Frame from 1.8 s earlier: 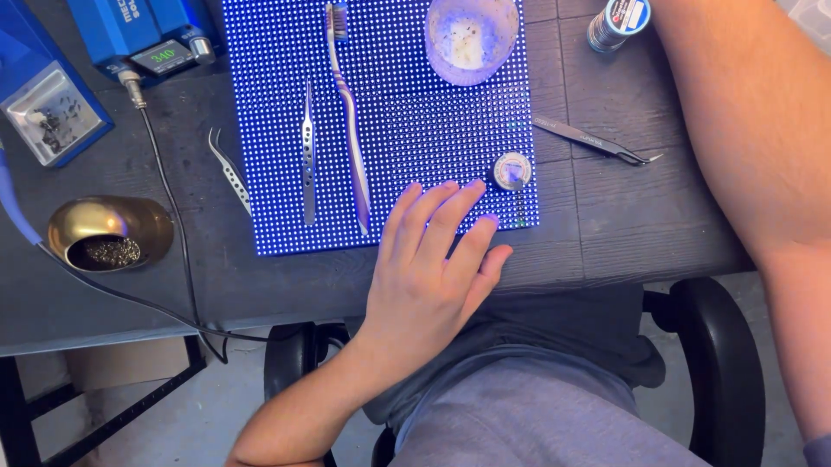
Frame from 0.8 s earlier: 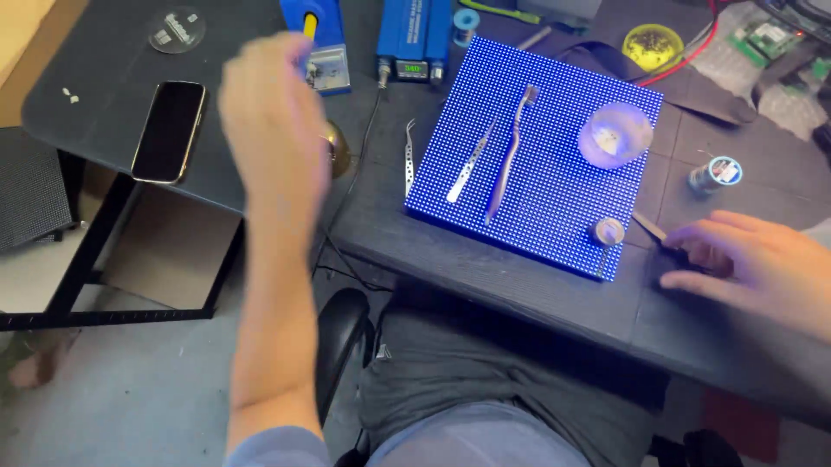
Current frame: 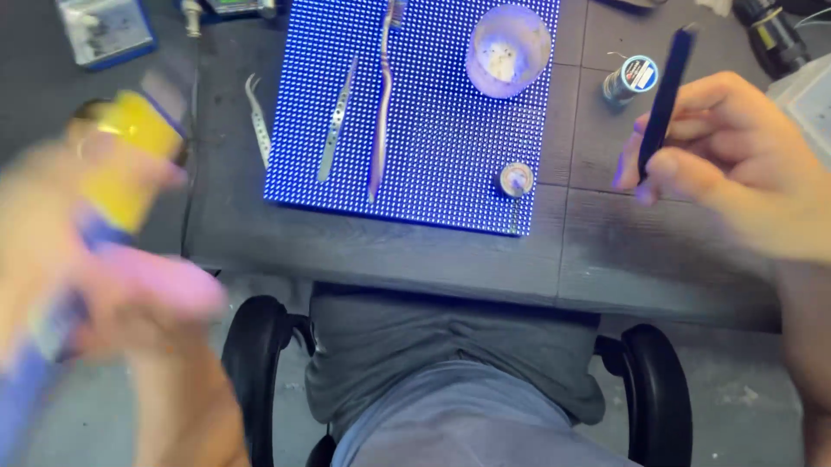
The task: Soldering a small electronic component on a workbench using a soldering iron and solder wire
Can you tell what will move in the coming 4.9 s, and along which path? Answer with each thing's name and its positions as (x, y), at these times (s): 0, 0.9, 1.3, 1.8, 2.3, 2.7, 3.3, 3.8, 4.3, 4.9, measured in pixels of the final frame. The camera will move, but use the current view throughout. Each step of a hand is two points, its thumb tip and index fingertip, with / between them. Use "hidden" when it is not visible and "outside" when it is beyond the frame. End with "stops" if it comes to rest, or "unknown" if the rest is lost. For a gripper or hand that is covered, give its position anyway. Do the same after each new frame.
soldering iron with yellow and blue handle: (119, 182) (481, 240) (484, 233) stops
black curved tweezers: (663, 104) (616, 223) (614, 216) (614, 214) (614, 217) stops
left hand: (89, 254)/(130, 191) (488, 229)/(499, 252) (488, 231)/(498, 242) (490, 228)/(499, 238) (491, 232)/(501, 239) (491, 232)/(502, 240) (491, 235)/(501, 242) (492, 236)/(500, 243) (487, 234)/(498, 243) (493, 240)/(500, 243)
right hand: (662, 160)/(655, 128) (554, 202)/(551, 177) stops

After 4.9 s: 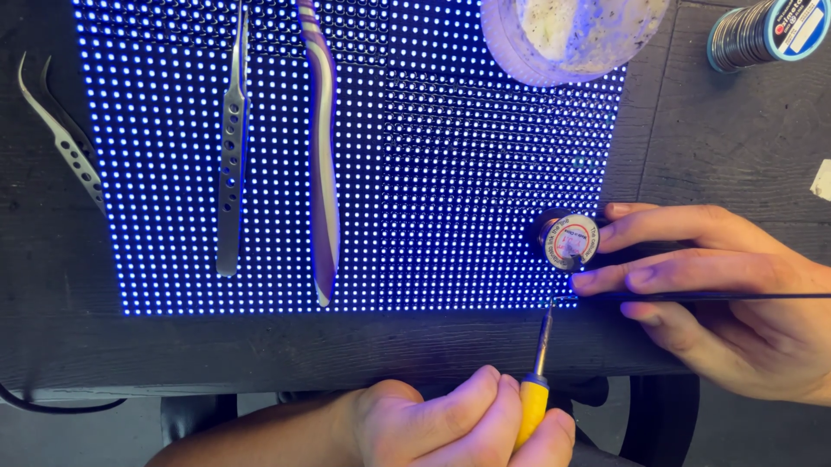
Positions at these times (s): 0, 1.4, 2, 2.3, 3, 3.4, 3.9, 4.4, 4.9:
black curved tweezers: (705, 296) (704, 298) (702, 298) (703, 299) (702, 299) (701, 302) (704, 309) (703, 325) (697, 323)
right hand: (643, 308)/(638, 277) (644, 310)/(641, 281) (643, 308)/(635, 281) (643, 310)/(634, 281) (645, 310)/(633, 281) (643, 318)/(630, 282) (671, 319)/(663, 293) (644, 319)/(627, 307) (639, 319)/(620, 306)

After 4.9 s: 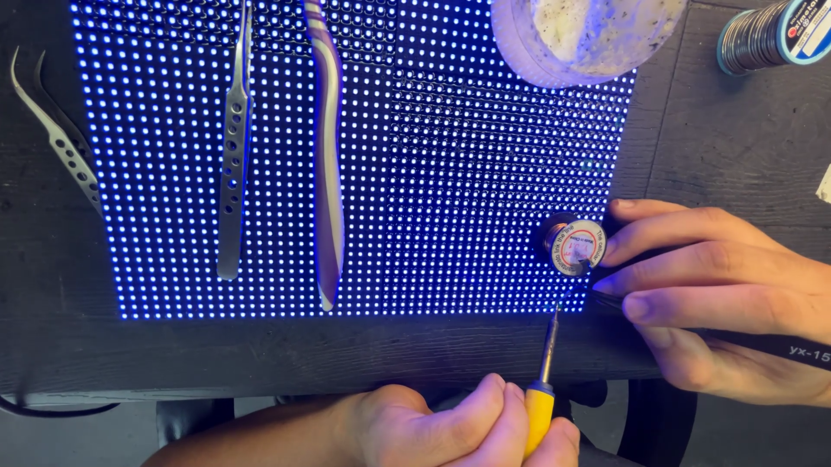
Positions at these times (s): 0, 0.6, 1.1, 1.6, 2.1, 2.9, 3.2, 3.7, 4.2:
black curved tweezers: (709, 331) (709, 332) (708, 332) (711, 332) (713, 307) stops
right hand: (648, 326)/(630, 312) (648, 325)/(633, 311) (647, 324)/(631, 312) (652, 326)/(635, 313) (668, 325)/(658, 290) (661, 316)/(647, 291) stops

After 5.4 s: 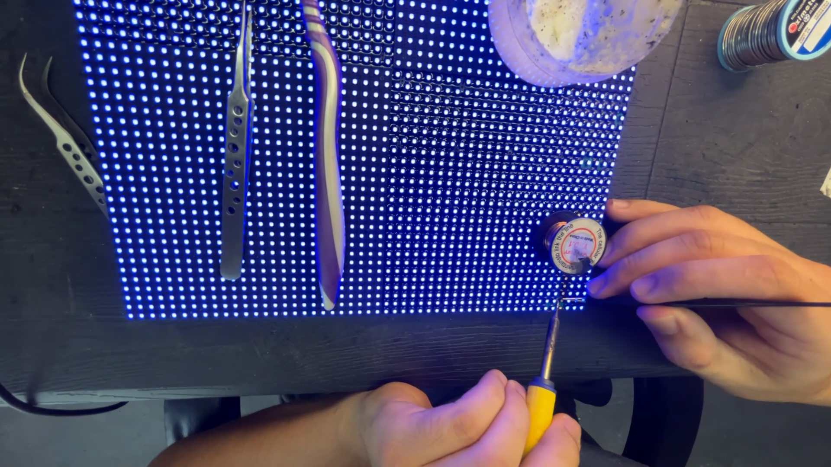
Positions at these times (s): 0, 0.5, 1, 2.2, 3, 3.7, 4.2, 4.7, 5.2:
black curved tweezers: (710, 302) (711, 303) (710, 304) (709, 303) (711, 305) (712, 311) (713, 310) (715, 313) (720, 326)
right hand: (663, 317)/(645, 292) (663, 317)/(645, 292) (666, 318)/(648, 290) (658, 318)/(645, 291) (658, 321)/(645, 293) (663, 324)/(649, 297) (660, 324)/(646, 297) (666, 329)/(653, 294) (675, 322)/(653, 317)

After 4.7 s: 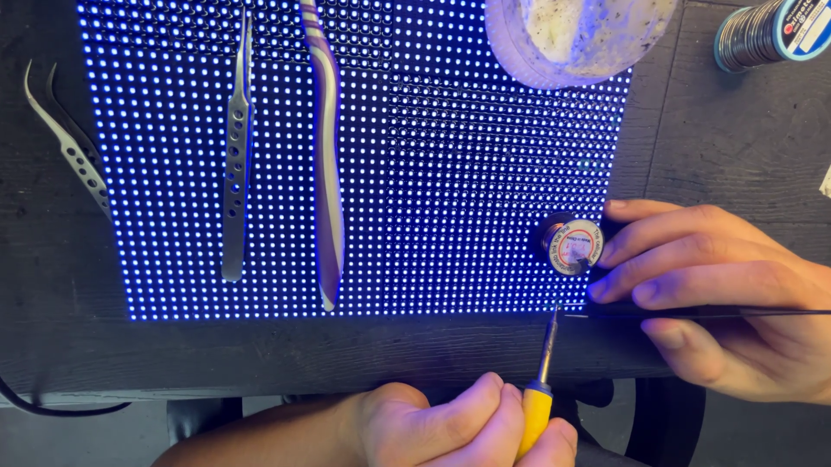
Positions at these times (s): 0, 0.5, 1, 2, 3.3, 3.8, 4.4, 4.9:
black curved tweezers: (712, 311) (717, 325) (712, 335) stops
left hand: (544, 419)/(553, 415) (542, 417)/(552, 410) (549, 421)/(553, 405) (557, 423)/(557, 407) (538, 423)/(549, 423) (540, 424)/(553, 422) (552, 435)/(556, 427) (547, 433)/(557, 427)
right hand: (663, 327)/(651, 293) (672, 320)/(651, 315) (660, 327)/(639, 318) (654, 334)/(623, 324) stops

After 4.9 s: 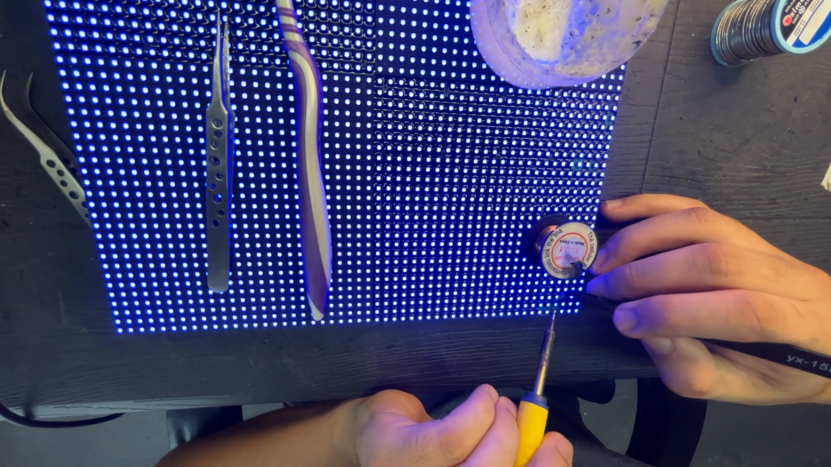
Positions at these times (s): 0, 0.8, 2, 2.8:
left hand: (542, 438)/(552, 433) (540, 422)/(554, 416) (540, 415)/(552, 412) (533, 412)/(549, 412)

